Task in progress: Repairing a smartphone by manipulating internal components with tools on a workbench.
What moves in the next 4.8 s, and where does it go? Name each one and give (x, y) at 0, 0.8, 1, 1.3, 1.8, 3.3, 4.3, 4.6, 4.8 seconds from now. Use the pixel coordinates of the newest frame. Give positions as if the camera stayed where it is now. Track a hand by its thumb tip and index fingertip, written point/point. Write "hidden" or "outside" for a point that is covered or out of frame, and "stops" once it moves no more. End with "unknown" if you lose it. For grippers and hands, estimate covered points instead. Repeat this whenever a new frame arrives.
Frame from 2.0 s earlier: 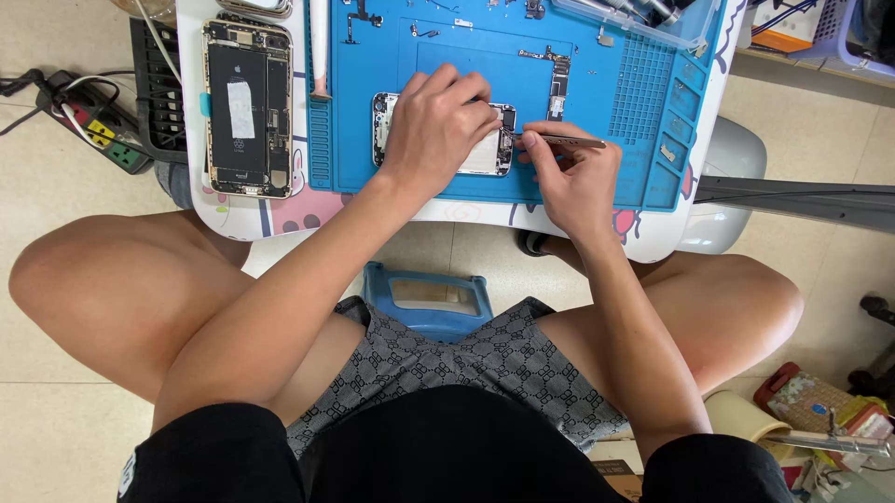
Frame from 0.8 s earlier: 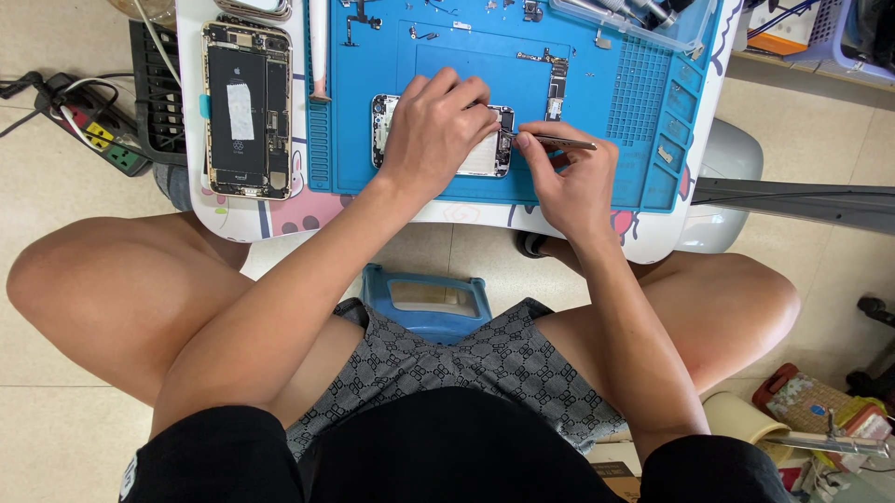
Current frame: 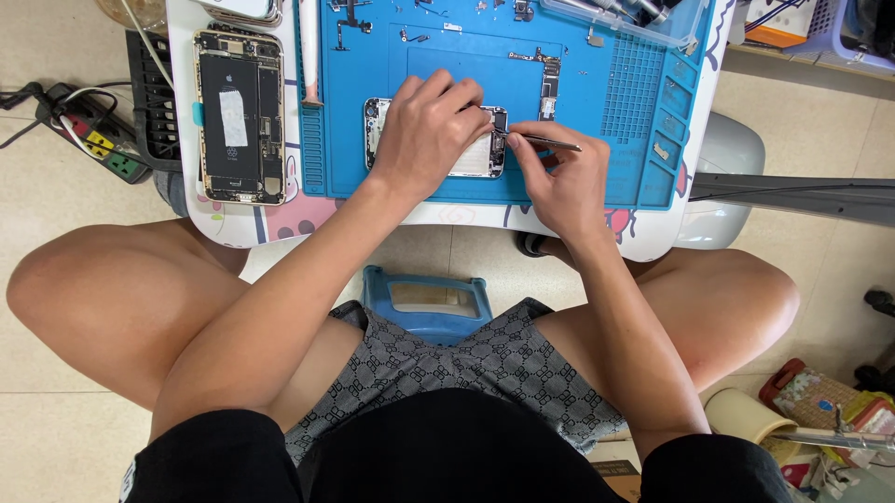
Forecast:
metal tweezers: (540, 140) (549, 141) (549, 142) (548, 143) (551, 142) (550, 141) (549, 142) (551, 142) (580, 135)
right hand: (515, 139)/(513, 127) (517, 139)/(514, 126) (517, 140)/(515, 127) (517, 140)/(514, 128) (518, 140)/(515, 127) (516, 138)/(514, 128) (516, 140)/(513, 130) (517, 139)/(515, 128) (541, 130)/(539, 121)

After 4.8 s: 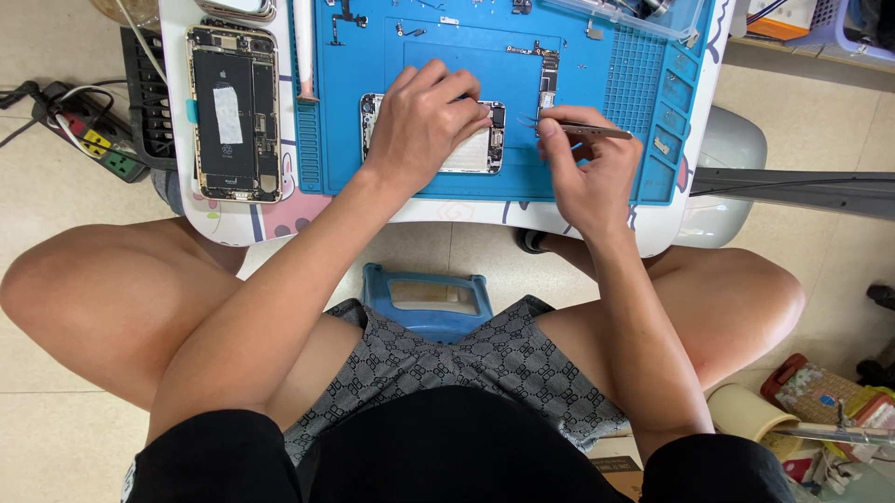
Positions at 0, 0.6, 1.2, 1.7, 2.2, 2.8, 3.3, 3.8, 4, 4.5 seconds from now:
metal tweezers: (580, 129) (612, 154) (618, 137) stops
silver precision screwdriver: hidden outside outside outside (566, 99) (549, 112) (539, 118) (541, 115) (539, 115) (532, 116)
right hand: (542, 124)/(540, 115) (620, 154)/(610, 128) outside outside (543, 110)/(558, 89) (523, 123)/(539, 105) (516, 128)/(532, 108) stops

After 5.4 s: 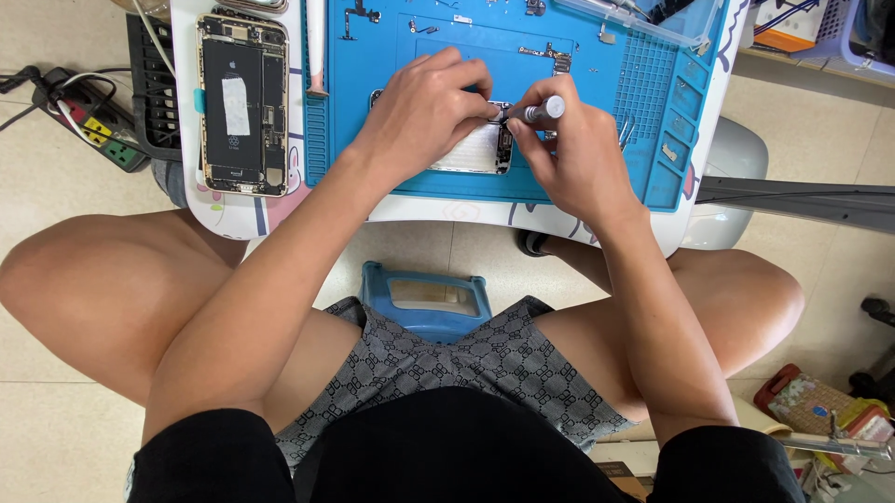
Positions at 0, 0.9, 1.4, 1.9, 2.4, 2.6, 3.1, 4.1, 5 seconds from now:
silver precision screwdriver: (536, 112) (538, 110) (533, 115) (533, 114) (539, 119) (544, 117) (533, 121) (535, 109) (703, 86)
right hand: (515, 128)/(528, 107) (521, 124)/(532, 104) (515, 128)/(526, 105) (513, 128)/(527, 107) (516, 129)/(529, 110) (520, 125)/(534, 108) (513, 131)/(523, 109) (515, 123)/(530, 103) (630, 114)/(647, 103)

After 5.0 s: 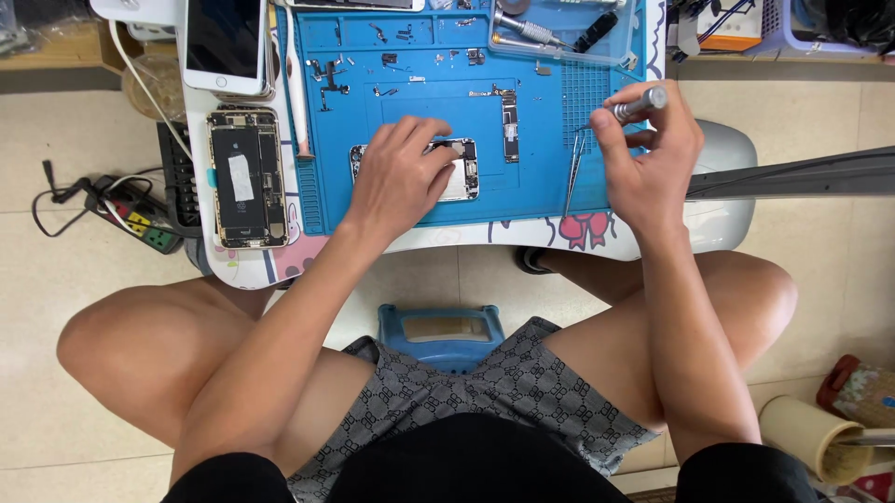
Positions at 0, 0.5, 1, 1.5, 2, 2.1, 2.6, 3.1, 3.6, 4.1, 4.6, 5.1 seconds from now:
silver precision screwdriver: (626, 110) (611, 150) (553, 184) (519, 209) (508, 206) (506, 206) (524, 196) (550, 159) (574, 150) (593, 154) (577, 135) (554, 147)
left hand: (456, 164)/(458, 159) (456, 170)/(466, 151) (454, 172)/(465, 156) (448, 170)/(461, 153) (431, 150)/(442, 130) (429, 150)/(440, 129) (495, 182)/(503, 170) (497, 174)/(502, 161) (488, 172)/(489, 163) (482, 180)/(477, 171) (479, 169)/(477, 155) (483, 165)/(483, 149)
right hand: (572, 142)/(584, 131) (592, 149)/(599, 145) (541, 184)/(541, 176) (511, 211)/(500, 197) (512, 207)/(505, 195) (511, 204)/(514, 194) (509, 190)/(505, 171) (517, 163)/(533, 157) (555, 136)/(533, 150) (587, 142)/(563, 143) (547, 130)/(536, 134) (521, 145)/(517, 140)

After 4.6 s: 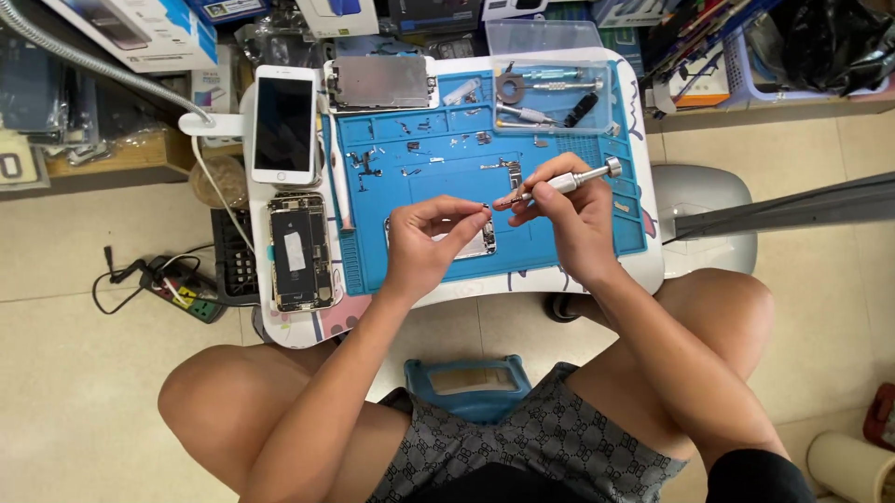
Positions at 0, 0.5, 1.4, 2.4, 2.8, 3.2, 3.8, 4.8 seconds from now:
silver precision screwdriver: (562, 183) (546, 194) (539, 194) (537, 193) (538, 190) (537, 176) (519, 184) (507, 191)
left hand: (485, 220)/(482, 208) (488, 215)/(487, 203) (485, 220)/(486, 207) (485, 217)/(486, 206) (489, 216)/(481, 184) (479, 234)/(475, 213) stops
right hand: (537, 183)/(529, 186) (517, 196)/(514, 192) (514, 194)/(508, 194) (513, 192)/(508, 192) (513, 188)/(508, 188) (509, 179)/(511, 180) (496, 190)/(500, 189) (488, 198)/(493, 195)

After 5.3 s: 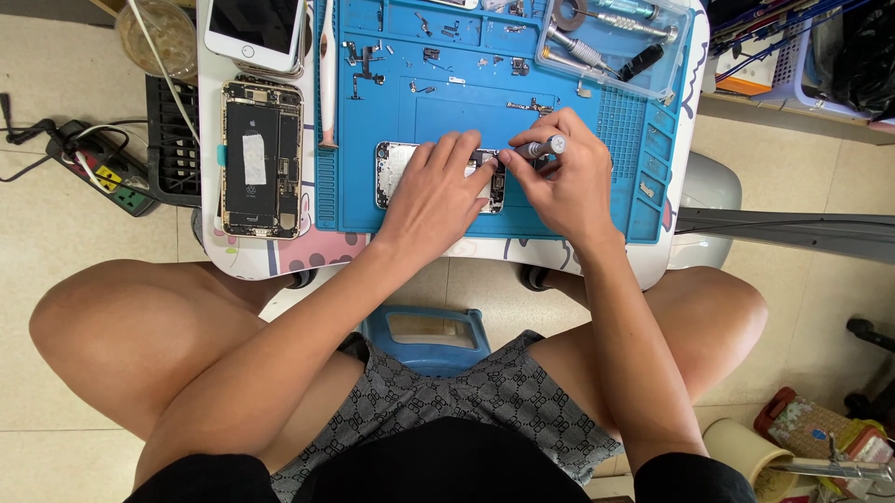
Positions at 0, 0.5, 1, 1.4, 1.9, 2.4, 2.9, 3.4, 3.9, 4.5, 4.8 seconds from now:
silver precision screwdriver: (536, 148) (536, 144) hidden hidden hidden hidden hidden hidden hidden (634, 50) (621, 33)
left hand: (480, 194)/(486, 166) (479, 197)/(486, 165) (476, 196)/(484, 161) (475, 197)/(485, 166) (476, 195)/(484, 167) (473, 195)/(481, 164) (474, 196)/(483, 165) (471, 195)/(475, 170) (465, 165)/(470, 163) (463, 158)/(469, 153) (458, 161)/(467, 158)
right hand: (505, 148)/(513, 145) (510, 137)/(532, 121) (521, 125)/(512, 116) (517, 130)/(514, 117) (523, 127)/(517, 115) (515, 126)/(505, 113) (509, 123)/(504, 106) (509, 124)/(505, 100) (506, 130)/(504, 111) (633, 65)/(642, 37) (622, 48)/(629, 19)

